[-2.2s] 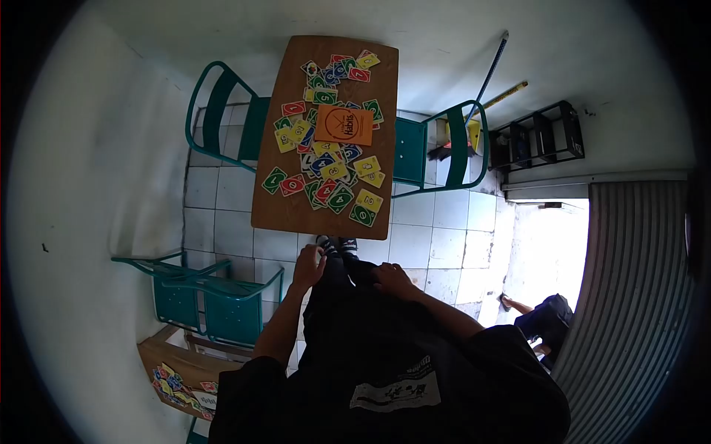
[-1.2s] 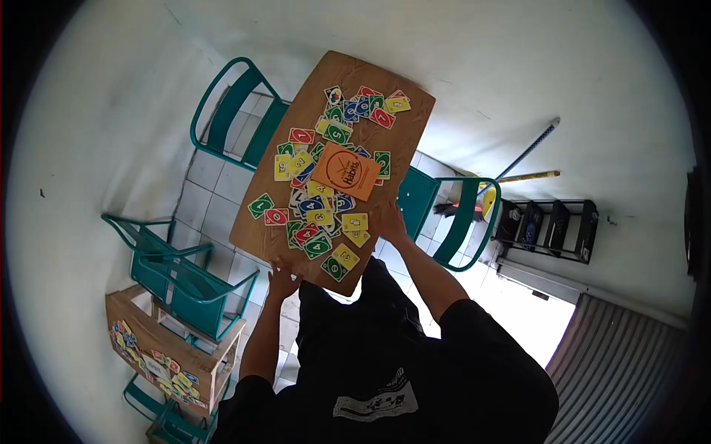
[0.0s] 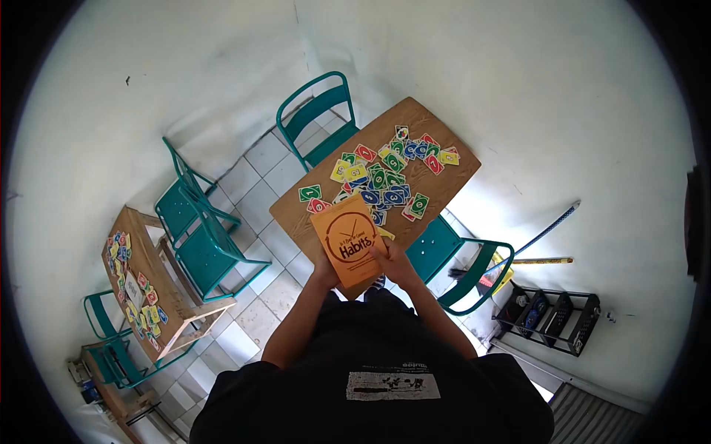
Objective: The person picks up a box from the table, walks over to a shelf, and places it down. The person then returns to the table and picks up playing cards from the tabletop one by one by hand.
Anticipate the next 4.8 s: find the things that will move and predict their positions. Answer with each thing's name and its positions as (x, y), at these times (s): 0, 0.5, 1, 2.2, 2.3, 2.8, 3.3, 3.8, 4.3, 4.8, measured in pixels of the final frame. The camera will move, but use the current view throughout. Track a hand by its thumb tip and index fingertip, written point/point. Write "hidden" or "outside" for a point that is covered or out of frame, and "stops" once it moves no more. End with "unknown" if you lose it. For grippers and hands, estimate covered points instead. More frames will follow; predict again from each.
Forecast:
orange Habits book (box): (351, 241) (356, 221) (355, 237) (350, 233) (348, 232) (331, 260) (383, 289) (512, 365) (545, 359) (569, 345)
left hand: (321, 232)/(352, 229) (331, 218)/(347, 215) (330, 224)/(354, 215) (319, 214)/(352, 210) (312, 214)/(347, 213) (302, 235)/(331, 240) (378, 281)/(381, 272) (499, 369)/(499, 359) (543, 354)/(539, 351) (568, 339)/(565, 336)
right hand: (373, 246)/(371, 241) (368, 234)/(383, 210) (347, 212)/(352, 188) (358, 207)/(367, 181) (377, 201)/(386, 180) (352, 265)/(355, 256) (398, 312)/(410, 297) (515, 379)/(507, 375) (526, 373)/(530, 372) (561, 356)/(553, 357)

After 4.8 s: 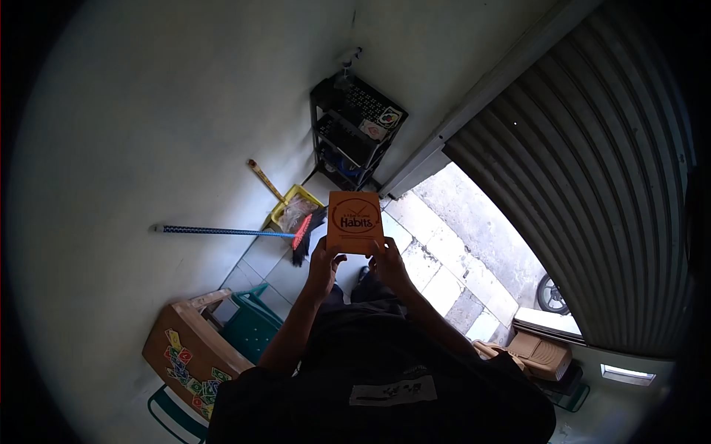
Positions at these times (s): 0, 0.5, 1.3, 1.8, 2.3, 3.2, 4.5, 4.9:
orange Habits book (box): (355, 222) (343, 160) hidden hidden (353, 149) stops
left hand: (337, 244)/(338, 235) (324, 163)/(325, 166) (347, 153)/(343, 146) (324, 194)/(324, 196) (300, 283)/(304, 280) (321, 431)/(322, 427) (288, 421)/(283, 430) (287, 422)/(289, 423)
right hand: (372, 241)/(374, 244) (349, 177)/(348, 180) (352, 166)/(352, 168) (345, 189)/(346, 192) (333, 256)/(332, 261) (293, 400)/(297, 399) (282, 419)/(285, 415) (281, 417)/(284, 414)

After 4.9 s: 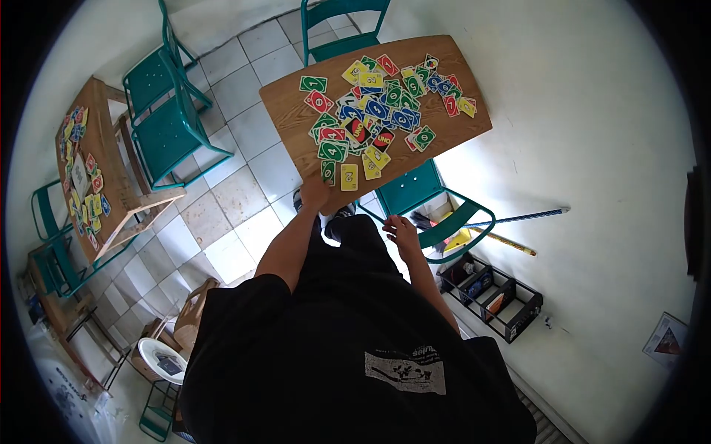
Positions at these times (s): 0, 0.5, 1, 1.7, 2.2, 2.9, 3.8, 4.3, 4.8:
green 0 UNO card: (328, 172) (328, 183) (332, 178) (288, 192) (284, 193) (309, 185) (304, 185) hidden hidden
yellow 2 UNO card: (349, 178) (349, 178) (349, 178) (349, 176) (342, 181) (373, 189) (327, 197) (324, 201) (325, 207)
left hand: (331, 184)/(321, 181) (329, 194)/(326, 196) (294, 175)/(313, 177) (267, 178)/(296, 178) (264, 181)/(290, 171) (288, 170)/(320, 168) (285, 172)/(314, 170) (309, 182)/(333, 186) (314, 187)/(336, 197)
right hand: (394, 216)/(390, 218) (343, 193)/(343, 189) (332, 179)/(329, 190) (347, 184)/(364, 180) (348, 184)/(353, 179) (374, 187)/(373, 210) (338, 199)/(336, 191) (330, 202)/(332, 184) (317, 233)/(325, 187)

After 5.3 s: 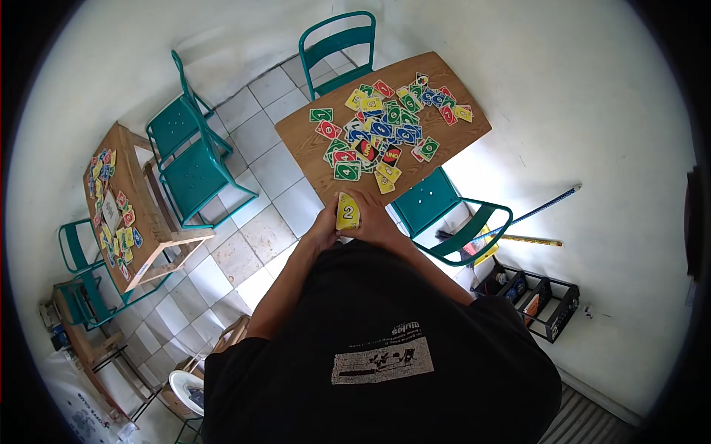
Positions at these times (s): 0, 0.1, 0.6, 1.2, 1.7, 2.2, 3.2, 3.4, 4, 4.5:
yellow 2 UNO card: (348, 212) (350, 212) (345, 199) (358, 198) (370, 188) (366, 179) (350, 147) (353, 148) (351, 152) (355, 155)
yellow skip UNO card: (388, 172) (388, 172) (388, 172) (388, 172) (384, 179) (424, 148) (409, 153) (409, 156) (384, 139) (405, 151)
left hand: (336, 194)/(356, 202) (339, 194)/(358, 202) (332, 183)/(357, 192) (341, 183)/(364, 190) (350, 174)/(375, 179) (345, 167)/(370, 169) (324, 130)/(358, 136) (327, 128)/(362, 137) (350, 141)/(358, 143) (355, 148)/(357, 145)
right hand: (344, 233)/(347, 191) (346, 233)/(350, 191) (368, 201)/(377, 184) (388, 186)/(401, 176) (386, 185)/(391, 181) (424, 143)/(427, 154) (409, 139)/(396, 141) (410, 141)/(397, 148) (385, 148)/(382, 146) (400, 147)/(393, 152)

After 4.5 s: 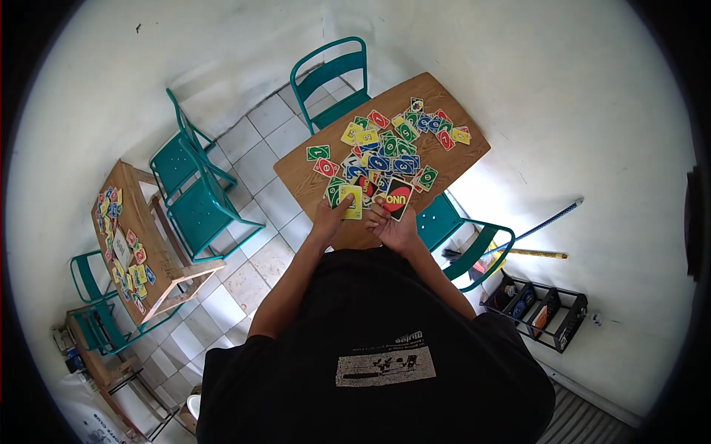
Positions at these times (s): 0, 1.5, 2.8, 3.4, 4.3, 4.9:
yellow skip UNO card: (398, 199) (339, 237) (341, 243) (349, 233) hidden hidden
yellow +2 UNO card: (383, 209) (383, 209) (381, 205) (388, 205) (365, 229) (346, 249)
left hand: (350, 196)/(353, 192) (340, 219)/(352, 229) (326, 225)/(350, 233) (332, 216)/(357, 222) (343, 208)/(372, 215) (329, 232)/(353, 237)
right hand: (393, 197)/(386, 203) (328, 254)/(344, 215) (379, 217)/(392, 202) (396, 214)/(400, 210) (372, 248)/(374, 209) (358, 219)/(364, 210)

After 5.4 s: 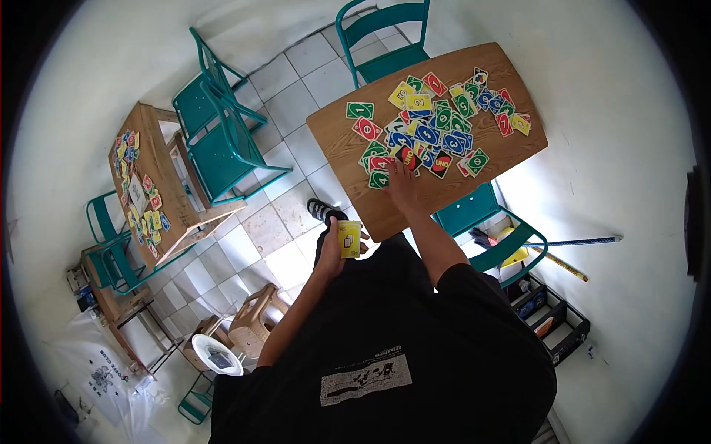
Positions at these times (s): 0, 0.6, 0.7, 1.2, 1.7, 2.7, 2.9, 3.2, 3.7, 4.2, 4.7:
yellow +2 UNO card: (349, 239) (331, 232) (335, 228) (383, 231) (385, 233) hidden hidden hidden hidden hidden hidden
green 4 UNO card: (380, 180) (404, 177) (413, 175) (429, 201) (418, 207) (356, 242) (350, 242) (348, 237) (363, 229) (385, 222) (379, 226)
green 5 UNO card: hidden (392, 183) (392, 183) (392, 183) (392, 183) (392, 183) (392, 182) (394, 183) (395, 185) (424, 201) (456, 212)
left hand: (331, 217)/(360, 227) (314, 209)/(343, 216) (314, 207)/(343, 210) (356, 207)/(386, 206) (361, 209)/(389, 208) (334, 225)/(363, 224) (346, 228)/(359, 225) (347, 224)/(359, 221) (357, 216)/(373, 216) (375, 209)/(394, 207) (368, 213)/(389, 212)
right hand: (387, 186)/(389, 167) (403, 180)/(407, 180) (410, 182)/(414, 179) (432, 209)/(429, 202) (429, 208)/(427, 204) (395, 187)/(408, 177) (392, 188)/(407, 174) (397, 189)/(406, 182) (399, 191)/(400, 186) (429, 201)/(422, 203) (456, 202)/(451, 216)

